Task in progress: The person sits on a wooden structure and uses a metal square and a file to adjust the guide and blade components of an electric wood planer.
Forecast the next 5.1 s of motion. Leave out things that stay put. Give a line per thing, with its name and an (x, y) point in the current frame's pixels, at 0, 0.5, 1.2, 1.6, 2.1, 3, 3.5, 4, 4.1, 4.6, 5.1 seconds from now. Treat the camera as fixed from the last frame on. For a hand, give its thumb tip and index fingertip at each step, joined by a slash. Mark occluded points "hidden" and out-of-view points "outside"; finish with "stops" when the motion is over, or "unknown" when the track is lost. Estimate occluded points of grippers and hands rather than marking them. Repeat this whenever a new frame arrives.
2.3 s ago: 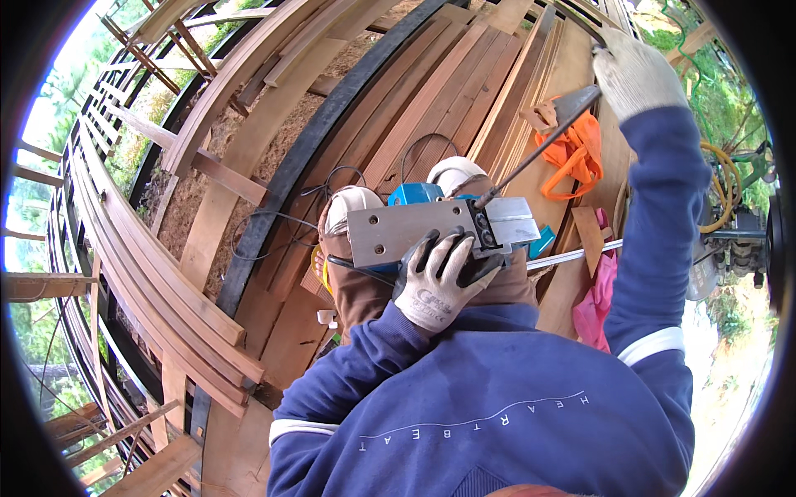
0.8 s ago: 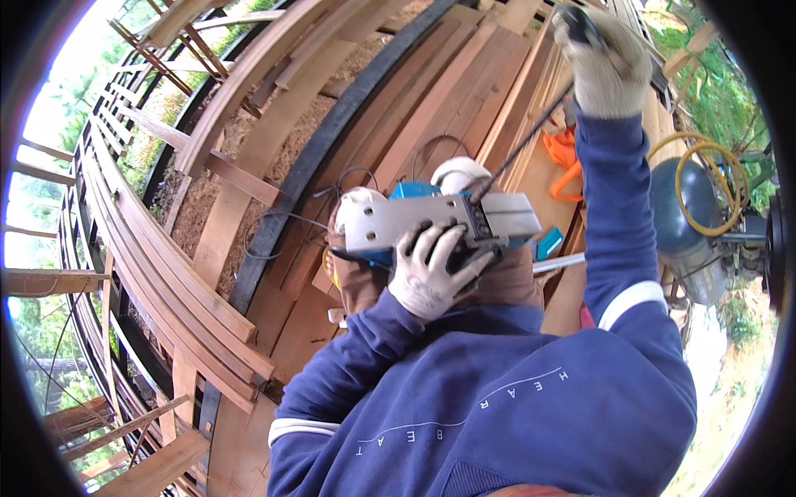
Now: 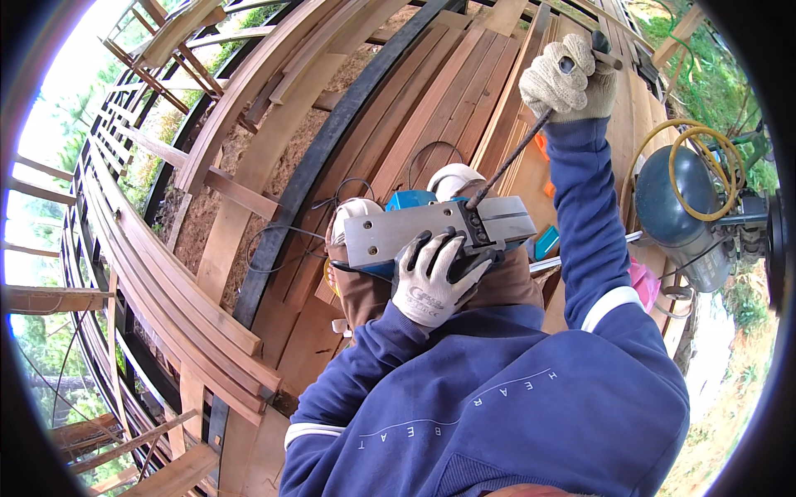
metal T-handle socket wrench: (537, 127) (615, 124) (567, 165) (556, 155) (542, 159) (538, 140) (580, 85) (563, 187) (564, 193) stops
left hand: (471, 285)/(485, 261) (474, 287)/(487, 262) (475, 286)/(487, 262) (475, 288)/(487, 263) (470, 287)/(484, 263) (468, 282)/(482, 259) (466, 292)/(476, 272) (460, 291)/(480, 267) (459, 291)/(479, 268) stops
right hand: (608, 50)/(596, 69) (683, 67)/(660, 34) (592, 24)/(599, 37) (587, 28)/(590, 31) (580, 32)/(588, 44) (548, 100)/(530, 61) (593, 112)/(578, 85) (561, 194)/(563, 188) (562, 201)/(566, 194) (545, 243)/(567, 225) (556, 238)/(556, 229)

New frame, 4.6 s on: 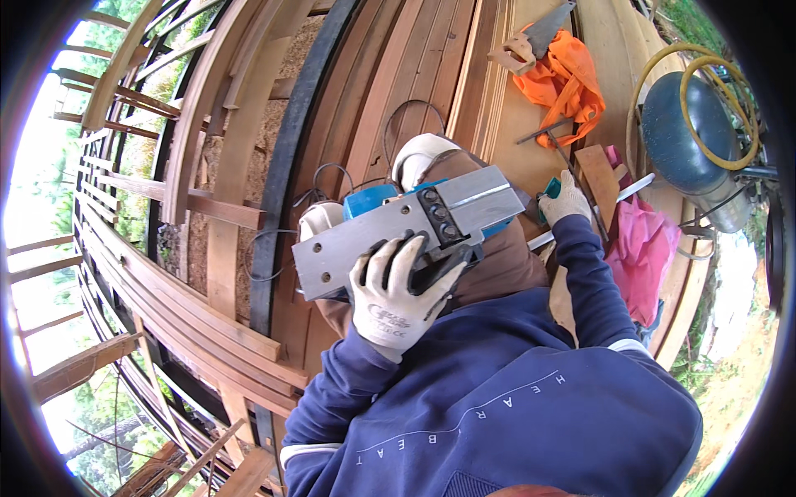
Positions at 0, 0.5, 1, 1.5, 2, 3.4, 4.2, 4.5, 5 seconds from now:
blue electric wood planer: (404, 224) (399, 223) (400, 217) (390, 210) (393, 208) stops
steel try square with teal handle: (547, 193) (542, 198) (501, 94) (350, 174) (353, 196) stops
left hand: (439, 293)/(455, 266) (437, 295)/(452, 264) (437, 283)/(455, 256) (439, 275)/(447, 240) (437, 275)/(446, 238) (438, 276)/(443, 234) (439, 275)/(439, 232) stops
right hand: (545, 198)/(567, 173) (556, 192)/(555, 181) (572, 121)/(562, 85) (445, 111)/(418, 81) (425, 124)/(400, 112) (415, 122)/(392, 110) stops

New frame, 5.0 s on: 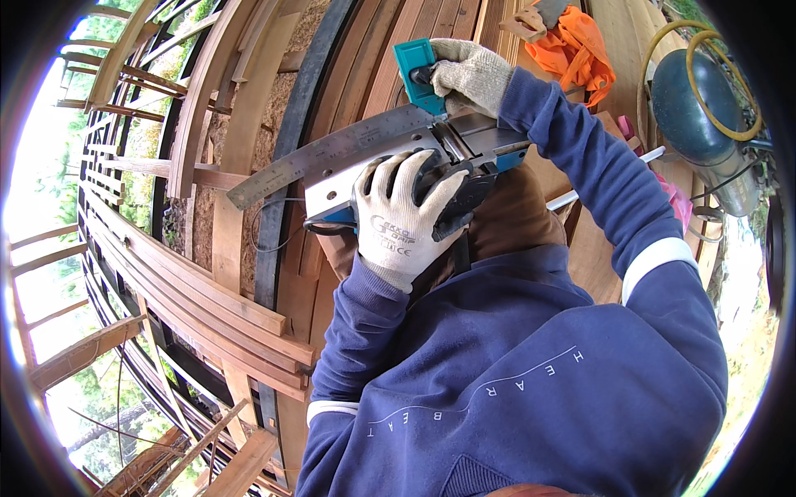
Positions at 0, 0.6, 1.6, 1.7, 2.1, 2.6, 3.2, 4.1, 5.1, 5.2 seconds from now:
blue electric wood planer: (412, 147) (412, 146) (412, 147) (412, 147) (412, 147) (411, 149) (411, 169) (412, 179) stops
steel try square with teal handle: (371, 132) (369, 131) (370, 132) (370, 132) (371, 131) (369, 133) (372, 155) (381, 169) stops
right hand: (431, 72)/(409, 62) (433, 72)/(409, 61) (431, 70)/(407, 61) (432, 69)/(407, 61) (432, 69)/(408, 63) (432, 70)/(408, 63) (465, 85)/(435, 67) (470, 103)/(438, 79) (468, 110)/(437, 84) (467, 108)/(436, 84)

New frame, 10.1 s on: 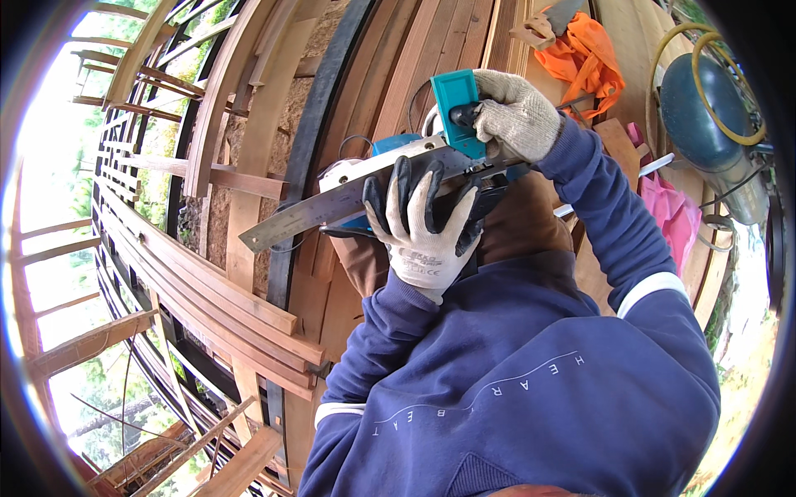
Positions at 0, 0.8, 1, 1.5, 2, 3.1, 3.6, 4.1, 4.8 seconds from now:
blue electric wood planer: (420, 183) (427, 174) (424, 159) (420, 154) hidden (424, 155) stops
steel try square with teal handle: (388, 179) (389, 158) (387, 137) stops
right hand: (473, 118)/(442, 90) (473, 101)/(444, 77) (467, 82)/(440, 64) (441, 84)/(418, 73) (441, 86)/(419, 75) (446, 84)/(425, 72) stops

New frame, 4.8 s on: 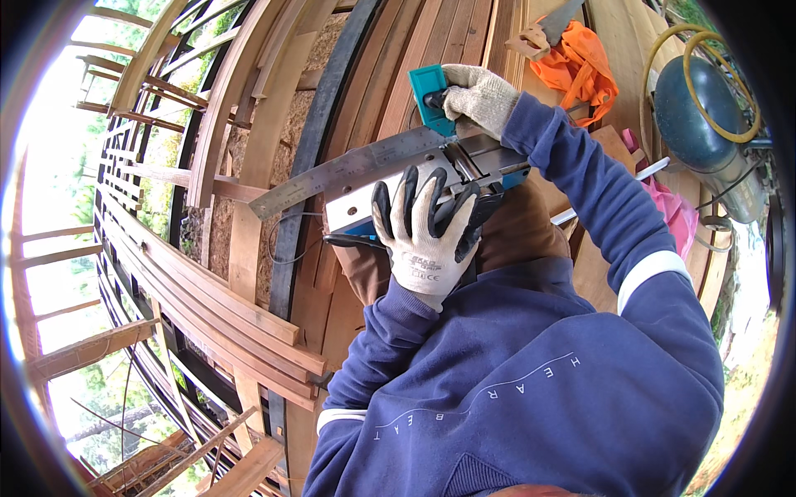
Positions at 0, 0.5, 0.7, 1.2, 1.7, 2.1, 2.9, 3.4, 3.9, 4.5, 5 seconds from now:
blue electric wood planer: (423, 165) (423, 166) (423, 166) (422, 167) (422, 191) (423, 183) (424, 184) stops
steel try square with teal handle: (382, 153) (382, 153) (382, 153) (376, 142) (394, 182) stops
left hand: (472, 237)/(475, 198) (472, 236)/(473, 197) (471, 237)/(473, 198) (472, 236)/(473, 200) (471, 233)/(473, 201) (468, 229)/(466, 189) (468, 231)/(463, 191) (469, 231)/(466, 191) (471, 234)/(462, 192) stops
right hand: (446, 97)/(422, 87) (445, 95)/(422, 86) (444, 95)/(422, 84) (448, 90)/(427, 74) (478, 119)/(450, 99) (466, 115)/(440, 99) (468, 111)/(435, 96) (469, 113)/(436, 98) (462, 118)/(437, 103) (466, 121)/(432, 102) (469, 127)/(433, 100)

